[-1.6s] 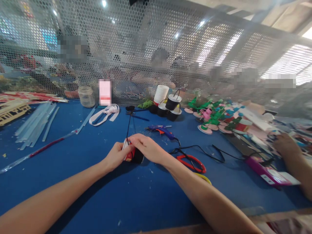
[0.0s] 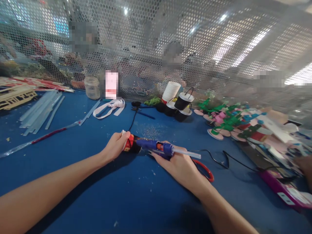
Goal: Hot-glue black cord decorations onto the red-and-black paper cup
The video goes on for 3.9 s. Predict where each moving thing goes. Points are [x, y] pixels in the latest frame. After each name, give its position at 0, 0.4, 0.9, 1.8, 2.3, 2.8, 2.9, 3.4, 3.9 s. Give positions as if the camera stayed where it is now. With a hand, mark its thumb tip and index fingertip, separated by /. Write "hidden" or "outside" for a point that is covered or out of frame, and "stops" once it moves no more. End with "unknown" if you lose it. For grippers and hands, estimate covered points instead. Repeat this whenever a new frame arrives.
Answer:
blue hot glue gun: [157, 147] [156, 150] [155, 153] [158, 150] [160, 148] [162, 145] [160, 142] [160, 143] [159, 149]
left hand: [132, 132]/[132, 144] [132, 131]/[132, 143] [132, 132]/[130, 144] [131, 133]/[130, 146] [131, 135]/[127, 147] [131, 136]/[124, 148] [132, 136]/[125, 149] [132, 137]/[125, 149] [132, 135]/[126, 147]
right hand: [155, 152]/[155, 153] [157, 153]/[156, 157] [157, 156]/[157, 160] [158, 154]/[159, 158] [158, 152]/[156, 153] [158, 151]/[162, 156] [157, 149]/[162, 154] [157, 149]/[159, 152] [158, 154]/[156, 155]

